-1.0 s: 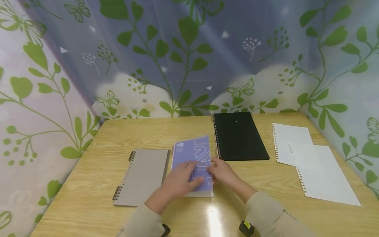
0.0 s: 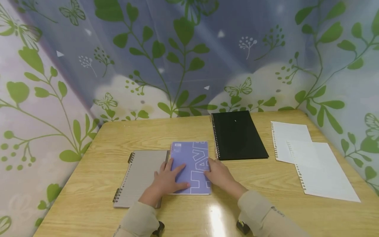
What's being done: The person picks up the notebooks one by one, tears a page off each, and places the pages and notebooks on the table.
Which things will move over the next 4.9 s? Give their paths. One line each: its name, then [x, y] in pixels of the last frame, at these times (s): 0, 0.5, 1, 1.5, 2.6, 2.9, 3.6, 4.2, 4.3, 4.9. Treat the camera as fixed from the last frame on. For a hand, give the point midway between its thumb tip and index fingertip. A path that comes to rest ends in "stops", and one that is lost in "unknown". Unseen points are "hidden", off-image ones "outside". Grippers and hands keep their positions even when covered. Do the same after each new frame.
black spiral notebook: [238, 135] [238, 135] [237, 136] [238, 135] [239, 160] [238, 158] [239, 155] [215, 158] [214, 159] [212, 158]
left hand: [187, 171] [205, 148] [214, 140] [217, 143] [219, 171] [221, 170] [222, 159] [213, 135] [209, 136] [171, 158]
right hand: [206, 162] [256, 139] [258, 142] unknown

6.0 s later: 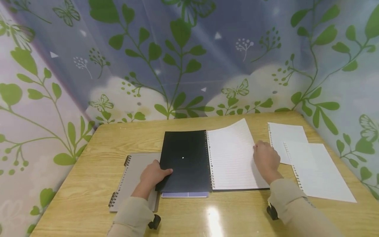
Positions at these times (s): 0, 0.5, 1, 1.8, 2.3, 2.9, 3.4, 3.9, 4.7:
large white lined page: [235, 157] [237, 157] [238, 158] [238, 159] [238, 157] [239, 156] [241, 160] [244, 160] [248, 161]
left hand: [165, 166] [166, 164] [205, 149] [207, 149] stops
right hand: [253, 145] [253, 144] [250, 142] [251, 148] [249, 149] [250, 149] [253, 149] [254, 152] [264, 165]

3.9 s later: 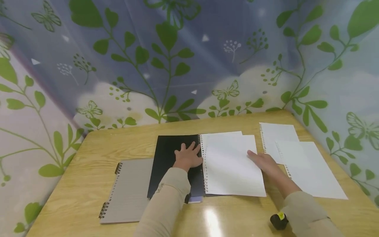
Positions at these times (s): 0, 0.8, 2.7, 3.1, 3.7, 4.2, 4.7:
black spiral notebook: [203, 164] hidden [203, 163] [203, 164] [215, 165] [228, 159] [232, 158]
large white lined page: [233, 164] [236, 166] [306, 205] [309, 201] stops
right hand: [247, 153] [256, 166] [330, 204] [311, 180] [215, 135] [228, 135] [246, 149]

